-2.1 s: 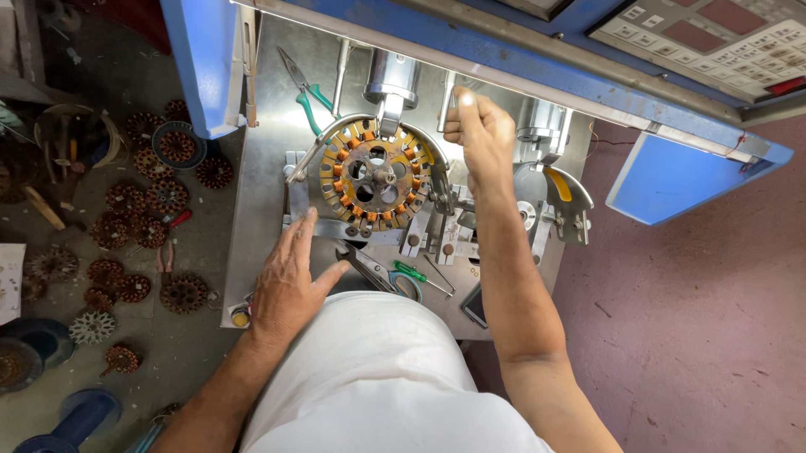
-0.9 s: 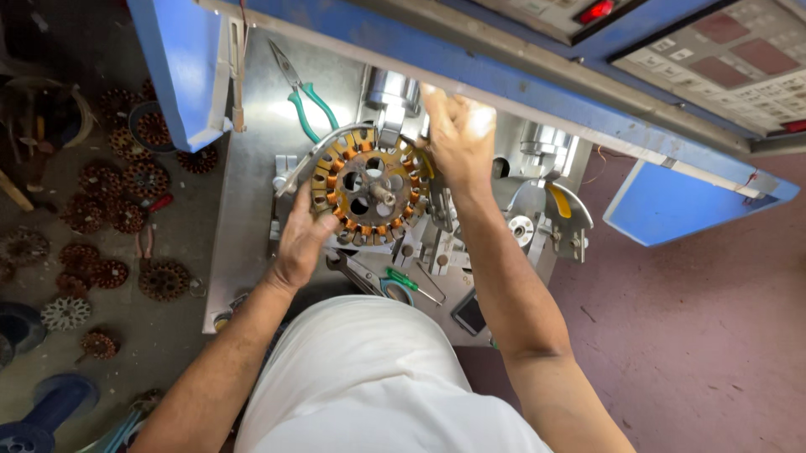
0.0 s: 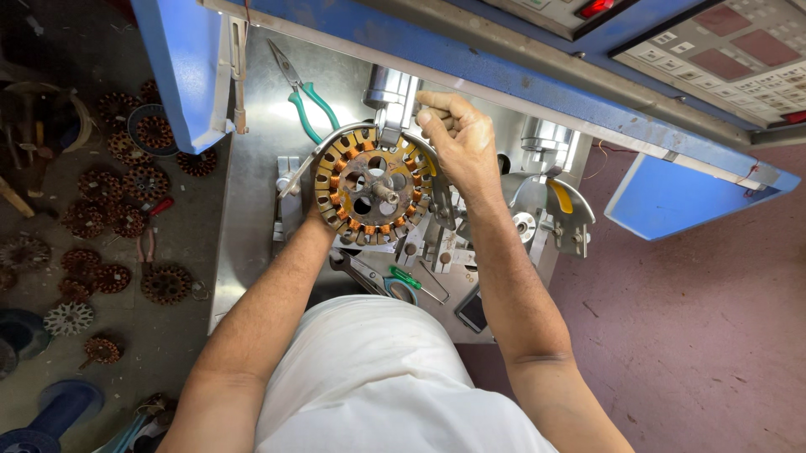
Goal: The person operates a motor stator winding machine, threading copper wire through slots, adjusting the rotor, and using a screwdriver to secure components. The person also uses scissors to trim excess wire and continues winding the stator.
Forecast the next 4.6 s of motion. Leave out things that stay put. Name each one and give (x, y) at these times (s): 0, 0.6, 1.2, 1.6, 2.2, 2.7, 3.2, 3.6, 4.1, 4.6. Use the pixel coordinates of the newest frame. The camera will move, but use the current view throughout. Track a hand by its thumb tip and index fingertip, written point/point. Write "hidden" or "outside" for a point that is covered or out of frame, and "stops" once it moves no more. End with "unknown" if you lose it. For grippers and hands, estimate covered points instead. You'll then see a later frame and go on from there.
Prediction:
copper-wound stator with shaft: (373, 186) (369, 188) (371, 187) (369, 186) (370, 186) (371, 186) (367, 188) (369, 184) (379, 207) (379, 207)
left hand: (325, 146)/(363, 143) (319, 148)/(362, 146) (322, 150)/(353, 146) (320, 150)/(353, 147) (315, 153)/(349, 152) (366, 237)/(321, 175) (386, 249)/(321, 179) (384, 248)/(318, 176) (293, 297)/(270, 286) (266, 316)/(258, 307)
right hand: (420, 114)/(420, 97) (399, 147)/(400, 139) (386, 153)/(369, 132) (380, 154)/(369, 140) (415, 139)/(415, 123) (401, 80)/(395, 91) (392, 78)/(393, 88) (396, 78)/(395, 86) (430, 128)/(454, 97) (467, 189)/(491, 160)

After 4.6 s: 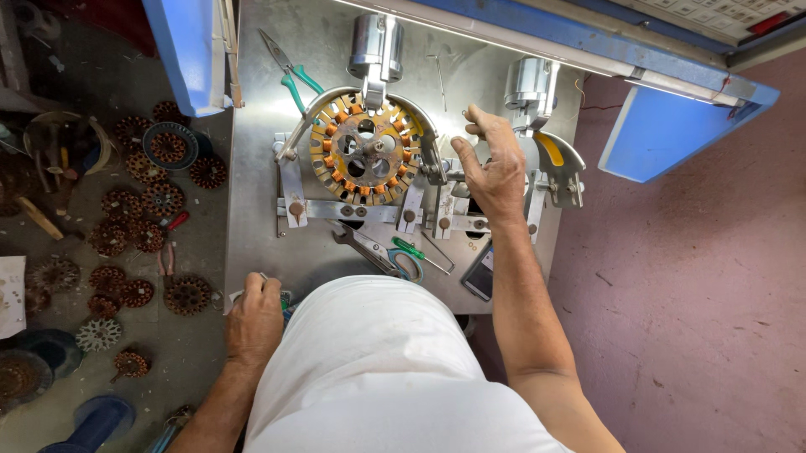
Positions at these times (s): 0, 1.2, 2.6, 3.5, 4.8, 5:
left hand: (279, 292)/(271, 284) (271, 302)/(258, 270) (260, 191)/(253, 184) (252, 211)/(239, 196) (273, 224)/(260, 209) (273, 226)/(259, 211)
right hand: (454, 140)/(472, 107) (456, 123)/(468, 108) (404, 107)/(421, 92) (443, 118)/(460, 104) (463, 110)/(468, 96) (469, 111)/(473, 97)

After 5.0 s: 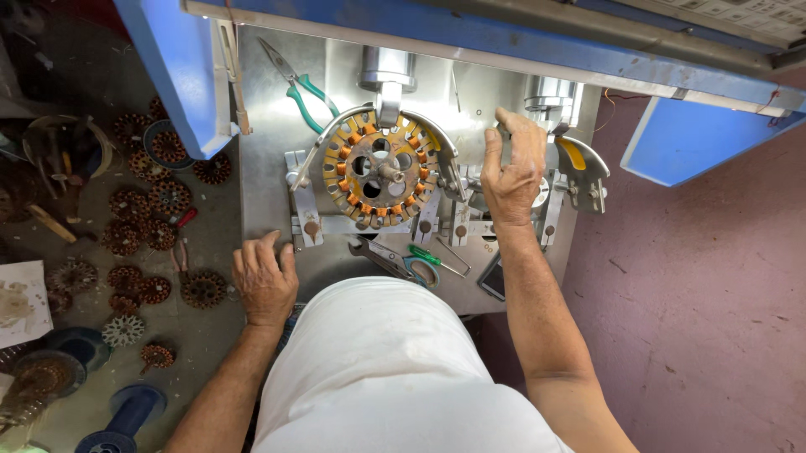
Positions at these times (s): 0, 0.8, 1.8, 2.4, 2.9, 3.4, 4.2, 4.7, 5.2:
left hand: (291, 247)/(276, 233) (294, 247)/(280, 235) (260, 243)/(249, 237) (266, 240)/(259, 234) (265, 239)/(258, 234) (268, 242)/(262, 239) (284, 238)/(278, 237) stops
right hand: (493, 130)/(498, 116) (487, 130)/(490, 124) (436, 17)/(443, 7) (403, 45)/(421, 21) (420, 43)/(421, 38) (429, 97)/(426, 100) (475, 252)/(467, 253) (469, 114)/(465, 106) (491, 118)/(495, 96)

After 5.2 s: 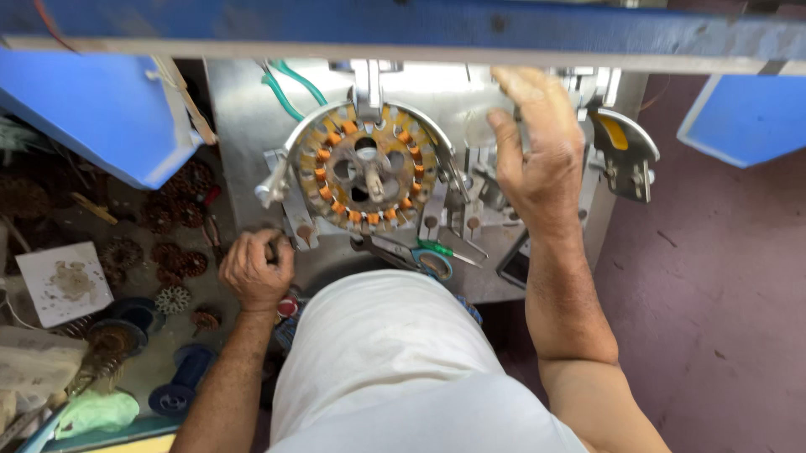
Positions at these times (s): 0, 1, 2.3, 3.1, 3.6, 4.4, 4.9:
green-handled screwdriver: (441, 250) (447, 267) (450, 149) stops
left hand: (278, 235)/(272, 235) (292, 263)/(283, 261) (357, 181)/(362, 138) (360, 163)/(363, 131) (365, 142)/(356, 144) (363, 181)/(352, 177) (358, 176)/(354, 174)
right hand: (495, 109)/(498, 82) (459, 283)/(460, 268) (406, 144)/(415, 139) (407, 151)/(418, 144) (414, 149)/(427, 141) (411, 147)/(428, 137) (409, 151)/(422, 143)

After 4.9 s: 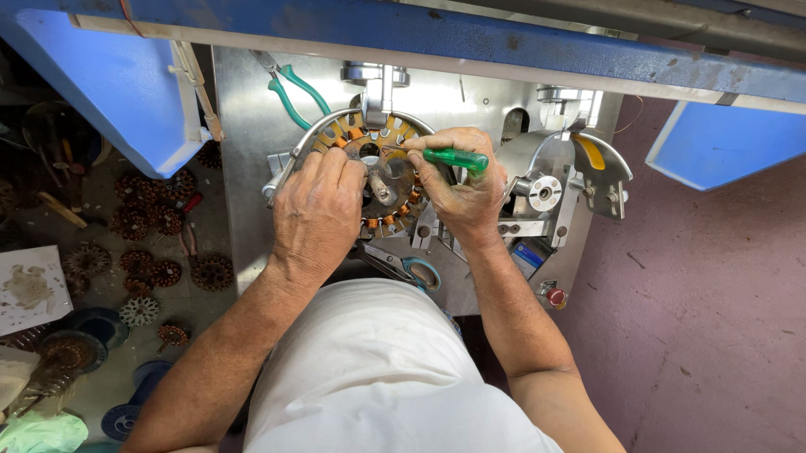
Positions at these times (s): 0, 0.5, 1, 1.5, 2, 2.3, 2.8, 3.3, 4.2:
green-handled screwdriver: (448, 157) (451, 157) (461, 156) (462, 155) (464, 158) (465, 158) (466, 159) (484, 256) (444, 298)
left hand: (359, 177)/(355, 175) (348, 181)/(352, 166) (358, 173)/(355, 153) (378, 152)/(353, 157) (367, 159)/(346, 172) (366, 163)/(343, 175) (368, 200)/(340, 209) (319, 272)/(297, 276) (299, 365)/(280, 365)
right hand: (411, 155)/(425, 147) (413, 153)/(427, 146) (424, 151)/(442, 142) (421, 150)/(435, 144) (424, 151)/(436, 146) (424, 150)/(437, 144) (428, 150)/(444, 141) (459, 243)/(470, 230) (447, 293)/(456, 277)

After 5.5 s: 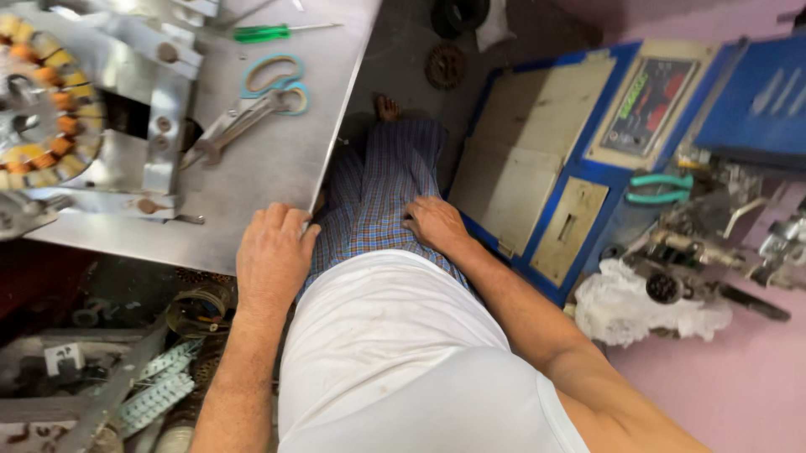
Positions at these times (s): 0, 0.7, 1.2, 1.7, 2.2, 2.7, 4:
thin white wire sleeve: hidden (410, 65) (410, 65) (423, 108) (564, 221) outside outside
left hand: (316, 229)/(304, 217) (337, 215)/(320, 200) (338, 244)/(325, 227) (301, 234)/(295, 213) (351, 198)/(352, 178) (290, 290)/(297, 276) (267, 320)/(266, 297)
right hand: (404, 227)/(408, 217) (401, 204)/(400, 200) (404, 118)/(410, 113) (395, 119)/(400, 119) (392, 208)/(399, 211) (311, 284)/(302, 247) (210, 248)/(188, 259)

